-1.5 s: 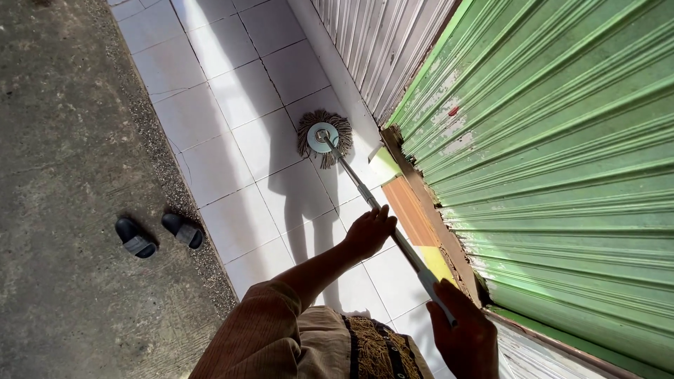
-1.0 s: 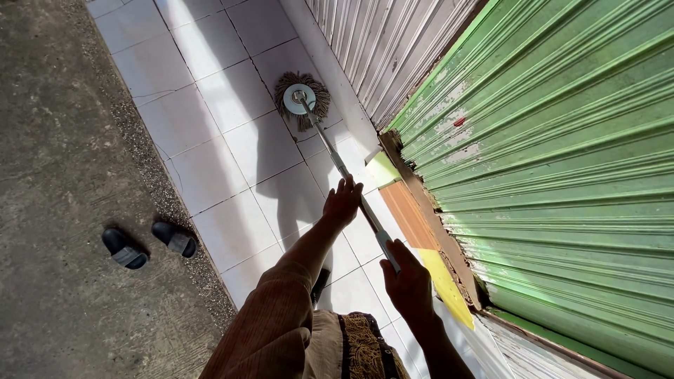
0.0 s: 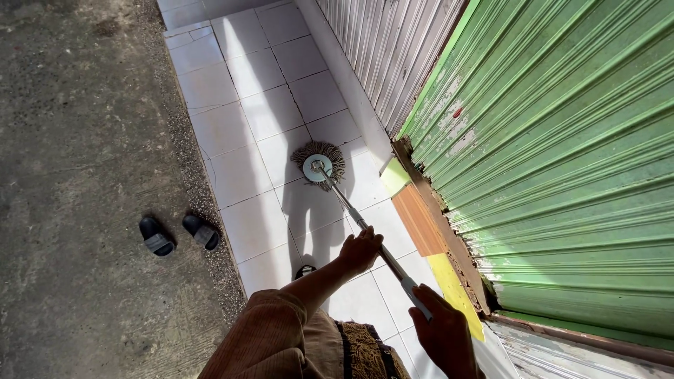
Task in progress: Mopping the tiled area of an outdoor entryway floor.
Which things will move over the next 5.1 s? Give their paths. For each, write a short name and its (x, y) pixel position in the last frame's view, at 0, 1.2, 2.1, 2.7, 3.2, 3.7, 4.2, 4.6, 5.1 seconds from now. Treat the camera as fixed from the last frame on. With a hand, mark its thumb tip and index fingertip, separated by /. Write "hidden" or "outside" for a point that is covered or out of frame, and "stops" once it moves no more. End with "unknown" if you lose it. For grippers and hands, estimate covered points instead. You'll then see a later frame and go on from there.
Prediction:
string mop with metal handle: (357, 217) (329, 163) (297, 122) (322, 219) (299, 180) (268, 118) (273, 153) (294, 228) (292, 232)
left hand: (380, 250)/(376, 239) (353, 202)/(352, 197) (318, 166)/(320, 152) (351, 254)/(351, 245) (326, 218)/(330, 207) (294, 158)/(294, 142) (306, 190)/(304, 180) (333, 255)/(329, 248) (320, 256)/(325, 249)
right hand: (411, 311)/(417, 290) (378, 251)/(386, 232) (323, 199)/(328, 182) (384, 324)/(393, 295) (347, 270)/(353, 249) (300, 185)/(306, 167) (312, 230)/(320, 211) (352, 314)/(360, 291) (342, 319)/(349, 300)

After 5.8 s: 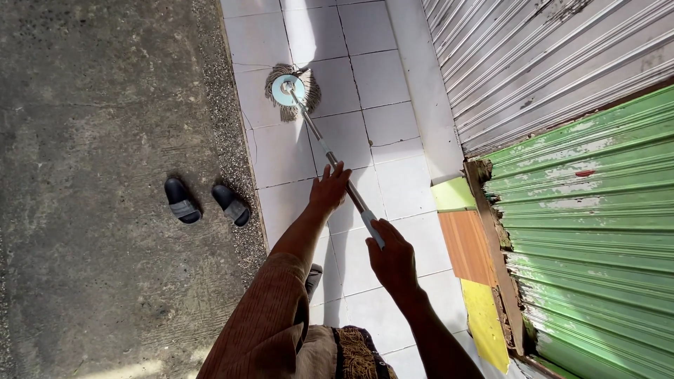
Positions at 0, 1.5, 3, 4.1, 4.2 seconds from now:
string mop with metal handle: (325, 147) (361, 253) (348, 245) (317, 191) (304, 162)
left hand: (347, 185)/(348, 172) (401, 292)/(398, 286) (386, 275)/(389, 262) (348, 226)/(351, 216) (333, 199)/(338, 190)
right hand: (368, 241)/(376, 221) (440, 374)/(448, 346) (434, 364)/(439, 335) (378, 292)/(386, 268) (362, 258)/(369, 235)

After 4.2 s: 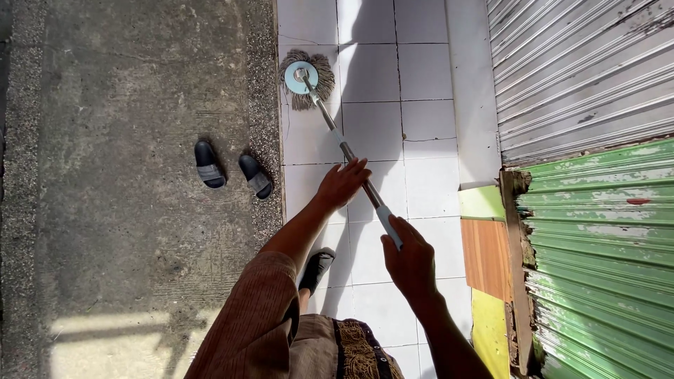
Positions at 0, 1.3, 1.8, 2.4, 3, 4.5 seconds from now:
string mop with metal handle: (339, 139) (369, 314) (360, 313) (325, 203) (349, 282) (345, 266)
left hand: (359, 181)/(366, 173) (401, 333)/(399, 329) (395, 339)/(392, 329) (347, 233)/(350, 220) (376, 303)/(378, 295) (377, 303)/(387, 293)
right hand: (385, 238)/(394, 217) outside outside (366, 311)/(374, 289) outside outside/(407, 367)

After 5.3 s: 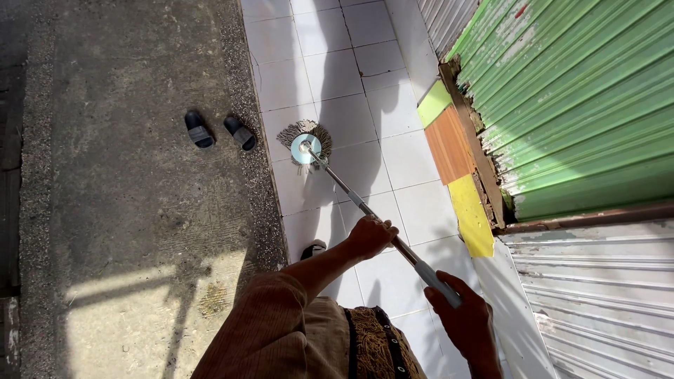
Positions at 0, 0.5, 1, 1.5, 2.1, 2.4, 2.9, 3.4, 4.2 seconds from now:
string mop with metal handle: (356, 199) (373, 236) (322, 160) (301, 136) (355, 229) (375, 248) (342, 171) (320, 115) (370, 215)
left hand: (394, 247)/(388, 236) (413, 286)/(410, 275) (351, 200)/(353, 193) (331, 178)/(333, 167) (399, 269)/(398, 261) (421, 293)/(420, 289) (372, 212)/(373, 209) (338, 159)/(338, 154) (378, 251)/(383, 246)
right hand: (428, 293)/(441, 276) (453, 345)/(465, 328) (374, 240)/(383, 223) (347, 209)/(356, 193) (443, 331)/(452, 308) (473, 366)/(484, 345) (407, 257)/(416, 242) (354, 185)/(361, 170) (411, 318)/(415, 298)

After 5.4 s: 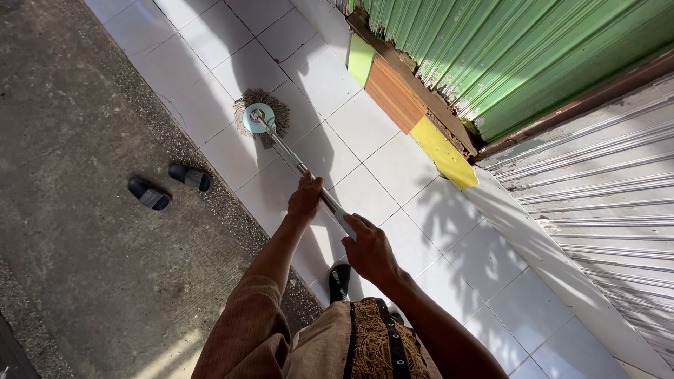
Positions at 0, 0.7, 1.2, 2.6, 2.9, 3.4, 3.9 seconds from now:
string mop with metal handle: (298, 164) (367, 228) (402, 276) (367, 222) (422, 278) (437, 280) (372, 193)
left hand: (317, 192)/(320, 182) (391, 250)/(398, 239) (430, 295)/(436, 288) (398, 246)/(412, 237) (468, 306)/(466, 300) (479, 313)/(476, 304) (413, 225)/(414, 207)
right hand: (344, 240)/(345, 216) (458, 328)/(456, 307) outside/(505, 364) (471, 323)/(458, 294) outside/(546, 378) outside/(559, 375) (465, 285)/(465, 258)

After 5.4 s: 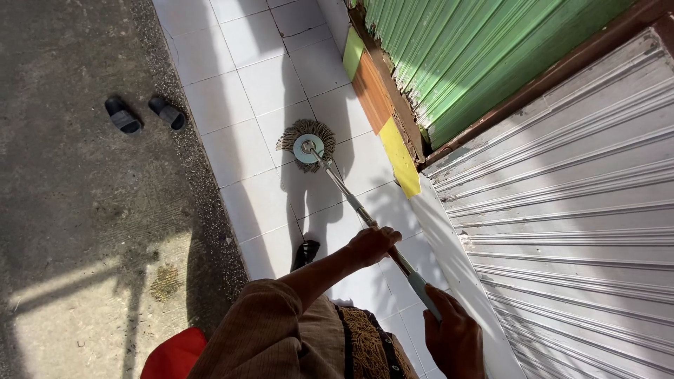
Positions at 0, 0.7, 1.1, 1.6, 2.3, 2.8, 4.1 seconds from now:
string mop with metal handle: (354, 202) (307, 108) (309, 121) (335, 177) (327, 152) (307, 106) (359, 190)
left hand: (392, 256)/(395, 239) (338, 143)/(336, 146) (340, 168)/(349, 160) (377, 228)/(376, 217) (361, 196)/(365, 195) (337, 133)/(326, 132) (381, 227)/(386, 222)
right hand: (425, 312)/(429, 285) (363, 181)/(368, 166) (371, 209)/(355, 196) (410, 268)/(419, 247) (386, 239)/(393, 216) (355, 181)/(362, 163) (417, 287)/(424, 265)

